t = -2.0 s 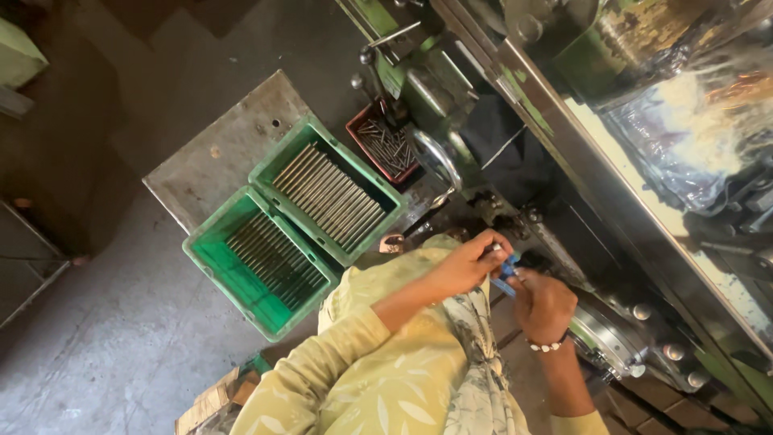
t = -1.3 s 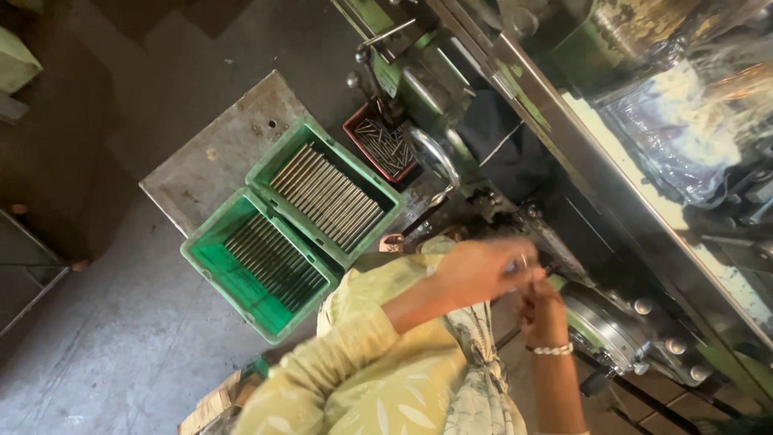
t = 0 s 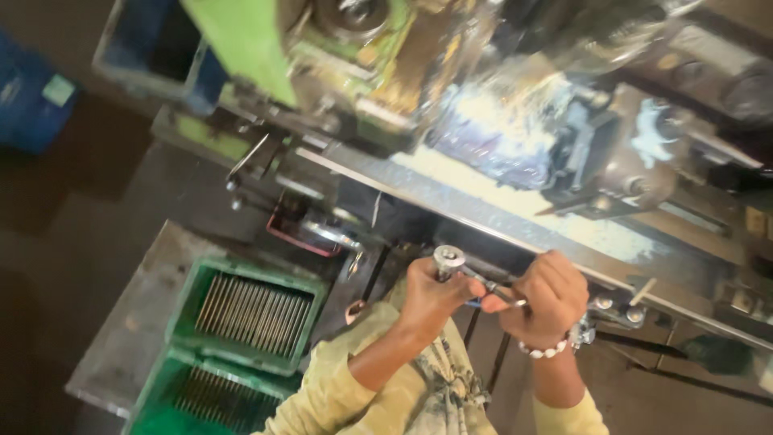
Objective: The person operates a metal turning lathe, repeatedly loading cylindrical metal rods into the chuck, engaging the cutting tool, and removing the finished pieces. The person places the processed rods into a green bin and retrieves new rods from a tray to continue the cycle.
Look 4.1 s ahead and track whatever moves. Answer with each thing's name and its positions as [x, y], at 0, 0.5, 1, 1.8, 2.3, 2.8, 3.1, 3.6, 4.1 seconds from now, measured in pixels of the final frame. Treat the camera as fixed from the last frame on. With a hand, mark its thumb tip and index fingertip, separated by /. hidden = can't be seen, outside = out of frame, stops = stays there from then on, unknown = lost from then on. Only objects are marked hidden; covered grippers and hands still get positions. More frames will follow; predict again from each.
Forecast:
steel rod: [444, 269] [655, 188] [605, 135] [568, 122] [568, 95] [563, 94] [561, 96] [557, 85] [548, 73]
steel rod: hidden [600, 62] [600, 62] [550, 88] [542, 122] [539, 120] [538, 121] [542, 108] [530, 99]
ring-shaped steel drive dog: [449, 256] [628, 187] [562, 111] [531, 97] [517, 91] [515, 88] [515, 89] [513, 83] [501, 74]
ring-shaped steel drive dog: hidden hidden [501, 70] [496, 94] [471, 123] [468, 119] [468, 120] [471, 113] [463, 105]
small steel key wrench: [498, 291] [587, 250] hidden hidden hidden hidden hidden hidden hidden
tailstock lever with black knob: [722, 147] [722, 147] [722, 147] [691, 165] [690, 159] [694, 157] stops
left hand: [479, 281]/[472, 286] [555, 224]/[543, 241] [538, 134]/[533, 140] [515, 107]/[512, 105] [496, 109]/[489, 108] [493, 107]/[486, 105] [494, 108]/[488, 107] [494, 98]/[491, 98] [490, 88]/[490, 89]
right hand: [472, 294]/[524, 295] [581, 238]/[598, 269] [732, 178]/[712, 199] [719, 186]/[728, 187] [717, 179]/[733, 179] [720, 178]/[730, 177] [716, 177]/[732, 177] [720, 179]/[735, 178] [720, 180]/[738, 182]

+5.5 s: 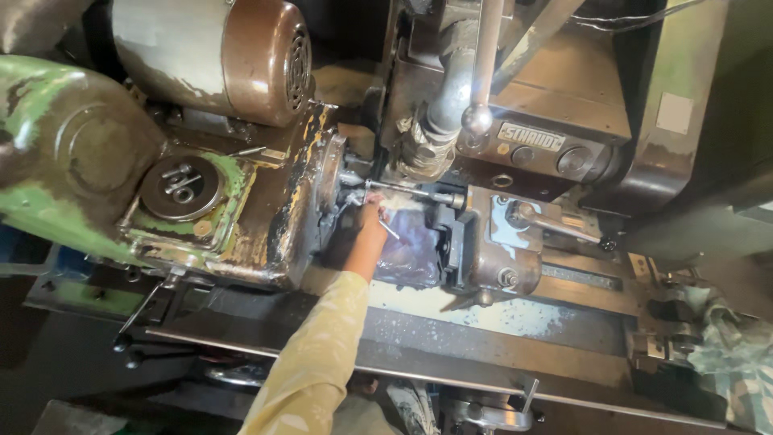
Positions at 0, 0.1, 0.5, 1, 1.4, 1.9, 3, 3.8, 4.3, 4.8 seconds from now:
steel rod: [386, 227] [383, 230] [304, 271] [274, 385] [211, 421] [268, 402] outside [191, 430] hidden hidden
ring-shaped steel drive dog: [358, 198] [357, 195] [307, 260] [274, 383] [271, 392] [268, 402] outside [349, 406] [368, 406] [362, 417]
small steel key wrench: hidden hidden hidden [324, 368] outside [315, 398] [254, 430] hidden hidden hidden
left hand: [381, 190]/[374, 189] [387, 194]/[378, 191] [321, 280]/[286, 258] [298, 369]/[288, 397] outside [286, 394]/[284, 406] [233, 417]/outside outside/[195, 417] outside outside
right hand: [517, 356]/[521, 362] [494, 352]/[500, 354] [489, 354]/[495, 344] [344, 367]/[332, 379] [318, 421]/outside [305, 393]/[309, 406] outside/[256, 421] [361, 406]/[363, 404] [378, 407]/[384, 403] [372, 417]/[376, 412]

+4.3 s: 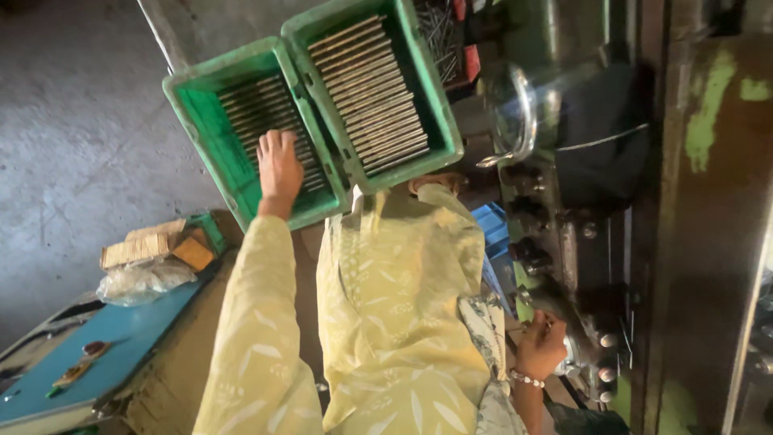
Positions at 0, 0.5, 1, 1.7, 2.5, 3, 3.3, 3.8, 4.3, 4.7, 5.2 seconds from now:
steel rod: hidden hidden [275, 158] [636, 389] hidden hidden hidden hidden [666, 338] outside outside
ring-shaped steel drive dog: [525, 296] [496, 282] [535, 317] [656, 427] hidden hidden hidden hidden outside outside outside
small steel key wrench: hidden hidden hidden [608, 387] hidden hidden hidden hidden outside outside outside
left hand: [294, 157]/[296, 137] [316, 153]/[318, 146] [285, 151]/[281, 145] [622, 360]/[610, 360] outside [580, 309]/[571, 286] [579, 293]/[569, 276] [570, 302]/[561, 289] [629, 319]/[616, 307] outside/[756, 402] outside
right hand: [538, 313]/[542, 315] [511, 300]/[515, 300] [508, 294]/[512, 290] [600, 385]/[618, 390] [546, 377]/[522, 371] [561, 341]/[558, 342] [583, 370]/[584, 373] outside outside outside outside

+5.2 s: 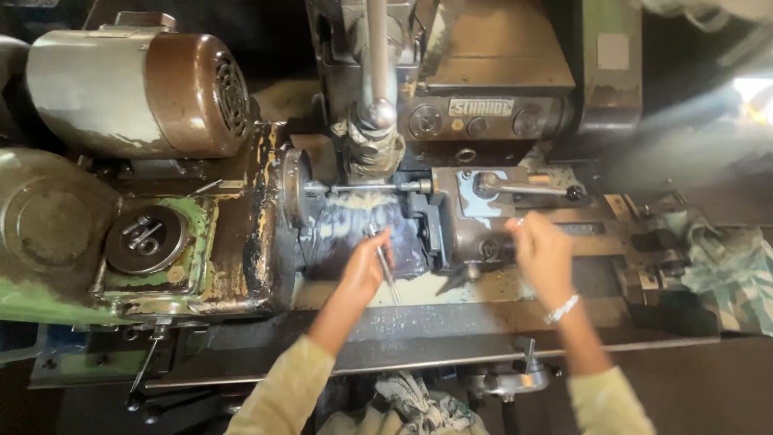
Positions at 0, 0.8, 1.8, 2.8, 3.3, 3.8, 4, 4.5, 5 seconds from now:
steel rod: [366, 187] [384, 219] [378, 209] [369, 205] [370, 204] [342, 237] [317, 302] outside outside
steel rod: [386, 268] [386, 228] [374, 193] [367, 194] stops
ring-shaped steel drive dog: [335, 190] [352, 207] [337, 212] [335, 219] [335, 220] [346, 230] [320, 299] outside outside
ring-shaped steel drive dog: [373, 231] hidden [344, 194] [336, 193] stops
left hand: [385, 236]/[384, 243] [365, 196]/[366, 195] [345, 188]/[354, 188] [341, 194]/[343, 197] [342, 194]/[348, 196] [355, 239]/[348, 234] [336, 309]/[320, 286] [284, 404]/[282, 417] [293, 422]/outside
right hand: [515, 225]/[520, 235] [563, 203]/[571, 201] [564, 213]/[572, 215] [555, 218]/[567, 219] [559, 206]/[570, 197] [563, 376]/[563, 377] [484, 355]/[492, 363] [358, 382]/[353, 392] [321, 405]/[314, 420]

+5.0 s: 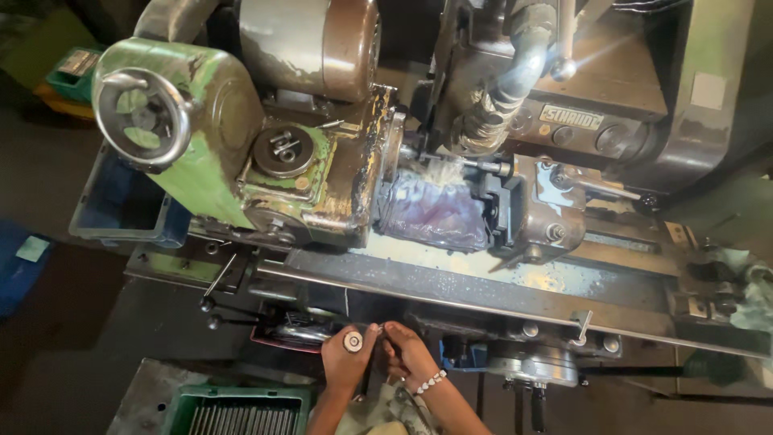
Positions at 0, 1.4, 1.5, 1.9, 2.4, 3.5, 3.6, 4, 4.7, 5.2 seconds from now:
steel rod: [353, 342] [256, 389] [253, 390] hidden hidden hidden hidden hidden hidden hidden
steel rod: hidden hidden hidden hidden hidden [320, 342] [343, 338] [363, 351] [368, 361] [314, 408]
ring-shaped steel drive dog: [353, 342] [438, 336] [432, 348] [419, 343] [438, 351] [353, 329] [362, 326] [371, 354] [372, 357] [356, 364]
small steel key wrench: hidden hidden [444, 353] hidden hidden [368, 328] [378, 327] [389, 363] [401, 369] [393, 374]
left hand: [374, 326]/[362, 345] [263, 395]/[261, 386] [255, 398]/[254, 385] [255, 411]/[241, 389] outside [319, 352]/[314, 339] [345, 345]/[343, 327] [358, 352]/[375, 350] [367, 362]/[379, 351] outside/[396, 413]
right hand: [392, 325]/[385, 335] [445, 343]/[447, 346] [448, 347]/[451, 352] [432, 343]/[439, 345] [443, 341]/[449, 343] [371, 329]/[376, 329] [382, 327]/[387, 327] [385, 365]/[392, 357] [399, 371]/[405, 363] [402, 406]/[407, 418]

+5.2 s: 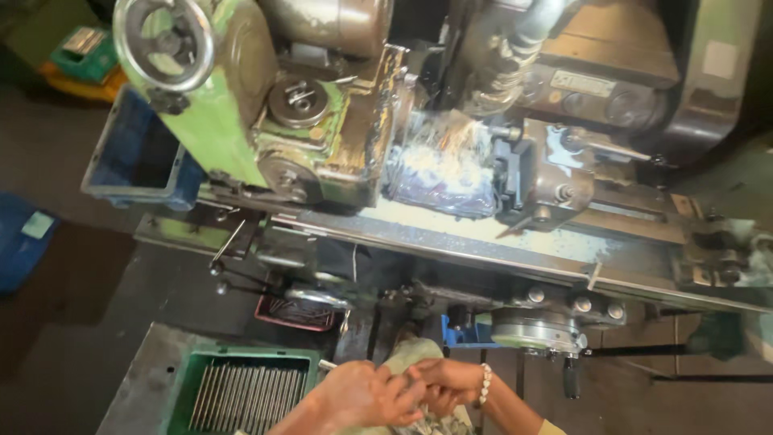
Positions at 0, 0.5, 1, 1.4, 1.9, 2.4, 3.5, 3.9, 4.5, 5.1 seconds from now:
steel rod: hidden hidden hidden [473, 135] [473, 135] [473, 135] [470, 174] [466, 171] [466, 168] [457, 161]
steel rod: [331, 365] [354, 338] [384, 332] [416, 302] [476, 226] [482, 214] [461, 165] [459, 163] [462, 163] [458, 155]
ring-shaped steel drive dog: [372, 326] [356, 332] [389, 328] [421, 295] [488, 212] [483, 183] [444, 158] [440, 155] [442, 155] [433, 151]
ring-shaped steel drive dog: hidden hidden hidden hidden [451, 126] [451, 126] [437, 167] [433, 166] [432, 167] [425, 164]
small steel key wrench: [410, 336] [402, 340] [413, 336] [452, 303] [535, 233] [596, 198] hidden hidden hidden hidden
tailstock lever with black knob: [618, 150] [618, 150] [618, 150] [618, 150] [618, 150] [618, 150] [614, 167] [615, 168] [618, 173] [613, 176]
left hand: [415, 409]/[413, 374] [368, 330]/[369, 340] [398, 330]/[395, 342] [440, 302]/[439, 318] [498, 232]/[485, 243] [494, 186]/[488, 191] [451, 158]/[447, 157] [447, 157]/[445, 158] [446, 154]/[442, 155] [438, 150]/[442, 151]
right hand: [415, 371]/[420, 383] [406, 347]/[408, 338] [418, 348]/[422, 335] [455, 311]/[466, 303] [532, 230]/[553, 243] [594, 197]/[591, 212] [635, 181]/[643, 179] [636, 182]/[643, 180] [636, 185]/[644, 183] [632, 194]/[644, 195]

